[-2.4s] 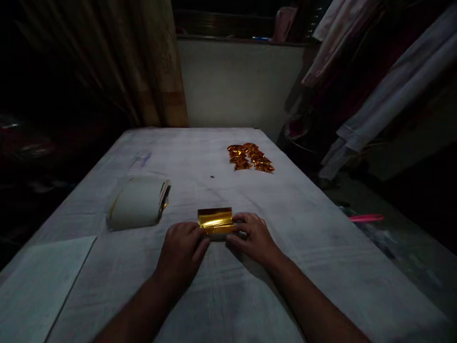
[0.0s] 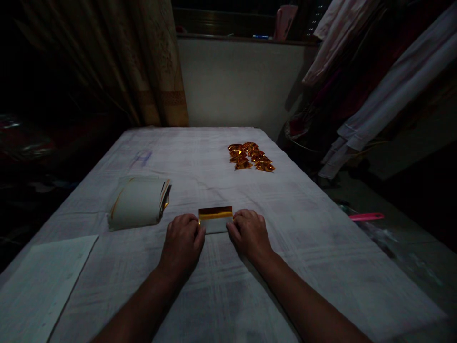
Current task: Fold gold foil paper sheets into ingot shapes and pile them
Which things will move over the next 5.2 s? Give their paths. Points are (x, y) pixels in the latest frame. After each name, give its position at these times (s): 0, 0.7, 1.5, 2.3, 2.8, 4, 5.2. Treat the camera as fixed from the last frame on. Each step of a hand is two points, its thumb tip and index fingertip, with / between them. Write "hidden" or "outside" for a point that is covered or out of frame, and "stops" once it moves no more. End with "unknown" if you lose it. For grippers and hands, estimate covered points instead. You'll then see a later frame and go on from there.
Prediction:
gold foil paper sheet: (216, 220) (215, 219) (215, 219) (215, 220) (215, 220) (217, 219) (224, 234)
left hand: (202, 228)/(200, 235) (200, 226)/(202, 225) (212, 247)/(218, 233) (195, 253)/(200, 235) (214, 249)/(217, 234) (201, 231)/(202, 223) (210, 239)/(217, 231)
right hand: (229, 222)/(233, 228) (229, 221)/(233, 221) (233, 220)/(231, 220) (230, 245)/(229, 225) (230, 245)/(230, 225) (230, 231)/(229, 222) (234, 222)/(233, 220)

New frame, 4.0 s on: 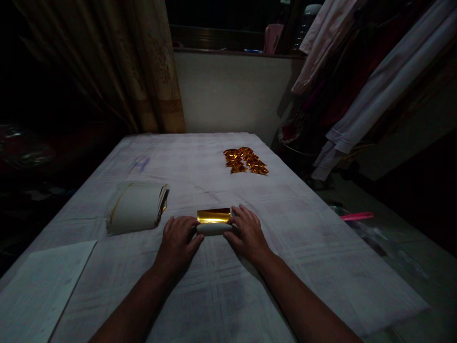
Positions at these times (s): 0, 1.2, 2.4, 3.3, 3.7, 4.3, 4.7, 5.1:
gold foil paper sheet: (214, 221) (221, 236) (219, 232) (212, 226) stops
left hand: (199, 233)/(199, 226) (207, 241)/(213, 233) (210, 240)/(214, 239) (221, 258)/(225, 238) stops
right hand: (227, 232)/(226, 224) (231, 224)/(229, 222) (227, 230)/(226, 231) (228, 227)/(228, 230) (228, 226)/(227, 229) (230, 225)/(228, 223) (225, 239)/(220, 227) (225, 252)/(225, 226)

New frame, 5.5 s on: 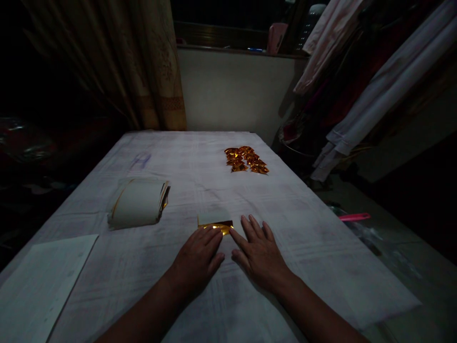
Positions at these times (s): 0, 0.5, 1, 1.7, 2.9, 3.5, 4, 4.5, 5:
left hand: (221, 253)/(227, 235) (227, 255)/(231, 235) (208, 259)/(214, 238) (194, 255)/(203, 240) (195, 264)/(202, 240) (216, 254)/(221, 232) (207, 245)/(215, 236) (208, 244)/(209, 241) (204, 241)/(202, 246)
right hand: (231, 251)/(229, 229) (222, 253)/(223, 225) (223, 254)/(223, 226) (199, 266)/(202, 232) (220, 257)/(221, 227) (222, 256)/(221, 227) (223, 246)/(215, 240) (220, 240)/(214, 232) (216, 243)/(212, 242)

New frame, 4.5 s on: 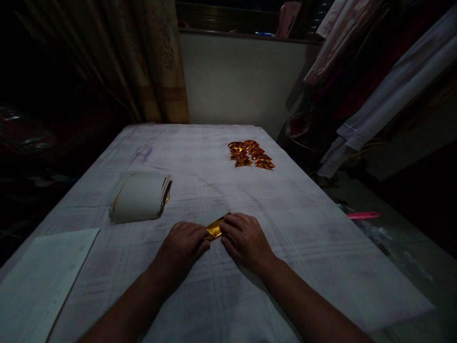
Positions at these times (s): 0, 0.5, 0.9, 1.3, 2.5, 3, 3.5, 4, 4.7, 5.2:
left hand: (210, 241)/(211, 238) (207, 238)/(205, 243) (206, 238)/(205, 242) (207, 236)/(205, 241) (200, 235)/(204, 236) (200, 251)/(215, 241) (203, 250)/(213, 240) (202, 249)/(215, 237) (208, 254)/(215, 237) (212, 239)/(217, 232)
right hand: (222, 237)/(217, 229) (218, 240)/(214, 239) (220, 237)/(219, 241) (219, 237)/(219, 241) (218, 235)/(219, 238) (217, 254)/(211, 236) (227, 261)/(221, 241) (224, 262)/(219, 242) (224, 261)/(218, 241) (237, 243)/(225, 234)

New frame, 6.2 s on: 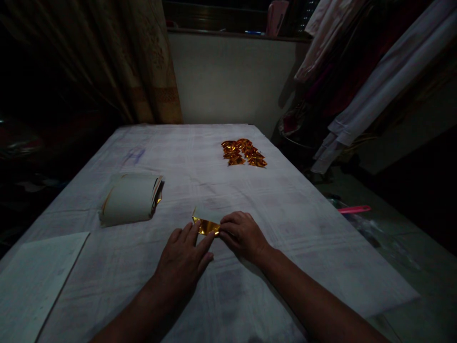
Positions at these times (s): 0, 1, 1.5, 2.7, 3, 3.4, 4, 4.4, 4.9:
left hand: (208, 251)/(213, 234) (210, 251)/(213, 230) (211, 252)/(214, 232) (211, 250)/(214, 231) (210, 249)/(214, 230) (202, 249)/(210, 235) (192, 231)/(201, 224) (197, 231)/(203, 231) (197, 228)/(201, 230)
right hand: (218, 233)/(218, 232) (216, 223)/(222, 227) (217, 224)/(222, 226) (226, 221)/(221, 223) (220, 236)/(214, 232) (220, 238)/(213, 231) (218, 242)/(211, 232) (220, 240)/(215, 229) (222, 228)/(218, 226)

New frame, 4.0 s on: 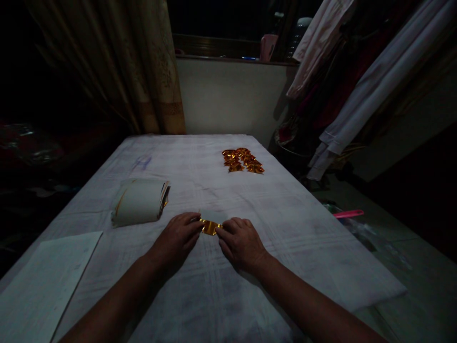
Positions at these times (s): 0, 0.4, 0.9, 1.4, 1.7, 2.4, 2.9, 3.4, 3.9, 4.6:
left hand: (197, 230)/(205, 224) (202, 231)/(207, 231) (202, 228)/(206, 230) (203, 228)/(206, 224) (202, 227)/(205, 224) (207, 241)/(215, 228) (215, 242)/(217, 229) (208, 255)/(212, 231) (193, 250)/(199, 237) (211, 229)/(212, 228)
right hand: (221, 241)/(215, 232) (223, 240)/(218, 229) (225, 228)/(220, 227) (225, 222)/(225, 223) (225, 221)/(224, 223) (213, 244)/(211, 221) (222, 241)/(224, 218) stops

